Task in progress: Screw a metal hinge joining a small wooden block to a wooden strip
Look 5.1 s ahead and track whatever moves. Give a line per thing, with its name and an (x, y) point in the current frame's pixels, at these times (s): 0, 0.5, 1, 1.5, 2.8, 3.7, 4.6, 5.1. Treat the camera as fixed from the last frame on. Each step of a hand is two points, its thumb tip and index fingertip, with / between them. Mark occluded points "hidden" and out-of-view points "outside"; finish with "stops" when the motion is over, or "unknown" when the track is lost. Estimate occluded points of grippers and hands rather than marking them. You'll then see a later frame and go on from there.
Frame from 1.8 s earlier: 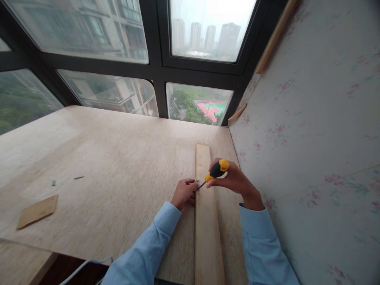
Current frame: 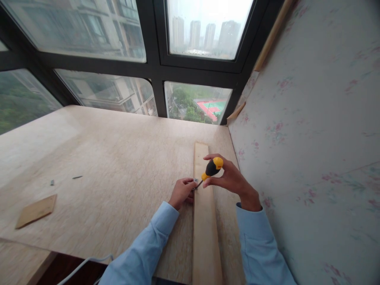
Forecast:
yellow and black screwdriver: (210, 169) (213, 174) stops
right hand: (202, 186)/(203, 162) (209, 187)/(203, 165) (216, 184)/(206, 166) (212, 189)/(202, 162) (205, 191)/(202, 160) (214, 186)/(206, 161) (209, 186)/(203, 166) (211, 188)/(205, 160)

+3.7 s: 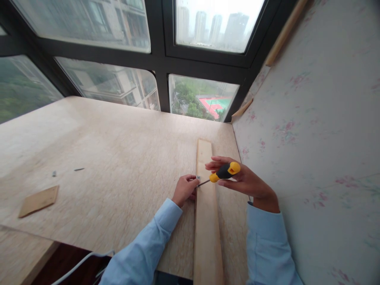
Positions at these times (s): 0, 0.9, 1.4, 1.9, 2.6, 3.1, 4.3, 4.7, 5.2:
right hand: (219, 184)/(212, 158) (213, 184)/(208, 163) (216, 186)/(210, 157) (211, 186)/(209, 158) (212, 182)/(209, 162) (218, 187)/(206, 167) (215, 184)/(206, 166) (213, 190)/(205, 163) (211, 188)/(206, 161)

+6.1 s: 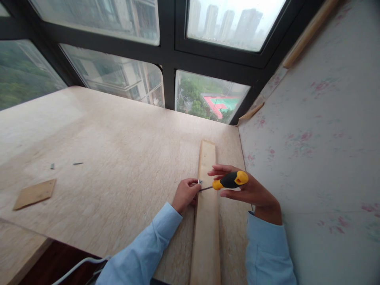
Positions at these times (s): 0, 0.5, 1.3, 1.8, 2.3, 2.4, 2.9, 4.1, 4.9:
yellow and black screwdriver: (227, 181) (232, 174) (230, 164) (230, 165) (231, 165) (232, 165) (235, 164) (233, 175) (231, 179)
long wooden strip: (207, 209) (207, 209) (207, 209) (207, 209) (209, 210) (210, 210) (217, 213) (212, 203) (212, 203)
small metal hinge: (200, 184) (200, 184) (200, 184) (200, 184) (202, 185) (204, 186) (208, 188) stops
left hand: (202, 186)/(202, 183) (202, 186)/(202, 183) (205, 188)/(202, 184) (205, 191)/(204, 184) (208, 192)/(207, 185) (208, 192)/(207, 187) (210, 195)/(208, 190) (206, 194)/(204, 183) (209, 197)/(206, 185)
right hand: (221, 195)/(214, 168) (219, 187)/(222, 170) (223, 172)/(226, 153) (222, 173)/(226, 154) (222, 174)/(226, 155) (223, 174)/(227, 155) (227, 173)/(230, 154) (227, 173)/(231, 172) (227, 172)/(235, 168)

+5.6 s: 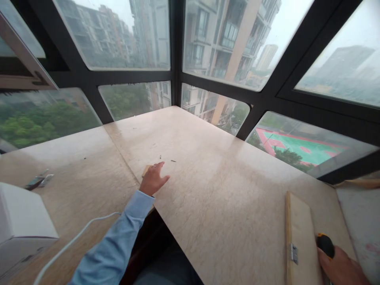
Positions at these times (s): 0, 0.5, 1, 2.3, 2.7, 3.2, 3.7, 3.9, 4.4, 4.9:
small flat wooden block: (147, 169) (153, 172) (163, 169) (266, 230) stops
small metal hinge: (294, 253) (294, 253) (294, 253) (294, 253) (292, 248) (289, 244) (284, 242) stops
left hand: (168, 176)/(166, 163) (152, 178)/(152, 162) (165, 176)/(158, 160) (266, 238)/(264, 218) (265, 237)/(262, 219) stops
right hand: (314, 243)/(316, 247) (321, 258)/(323, 253) unknown

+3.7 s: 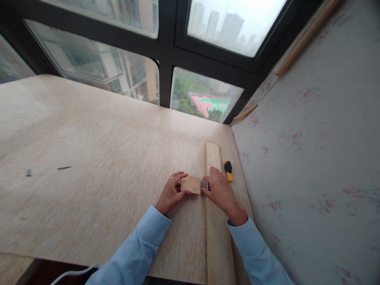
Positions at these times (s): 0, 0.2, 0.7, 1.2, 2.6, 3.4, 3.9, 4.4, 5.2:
small flat wooden block: (191, 184) (190, 185) (190, 185) (189, 185) (195, 179) (198, 182) stops
left hand: (191, 191)/(189, 176) (191, 191)/(189, 176) (191, 192)/(189, 177) (190, 192)/(189, 176) (194, 186)/(193, 173) (199, 182)/(198, 176) (202, 182)/(199, 177) (206, 183)/(200, 177) (206, 183)/(199, 177)
right hand: (204, 188)/(202, 180) (204, 192)/(203, 182) (205, 196)/(204, 183) (205, 196)/(204, 182) (209, 189)/(208, 180) (207, 189)/(207, 179) (206, 190)/(206, 177) (205, 191)/(205, 179) (205, 193)/(205, 178)

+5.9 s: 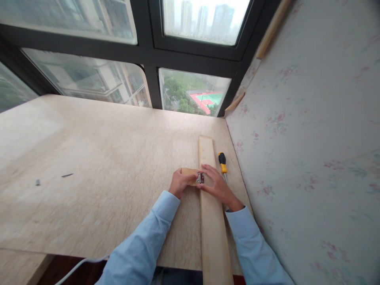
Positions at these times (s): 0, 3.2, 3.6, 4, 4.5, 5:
small metal hinge: (200, 177) (153, 186) (174, 184) (193, 182) (196, 181) (196, 180)
thin dark screw: (67, 175) (109, 172) (182, 166) (198, 172) stops
right hand: (198, 185)/(198, 172) (109, 175)/(116, 174) (179, 165)/(182, 163) (200, 170)/(200, 170) (201, 172)/(198, 173) (200, 174)/(197, 171)

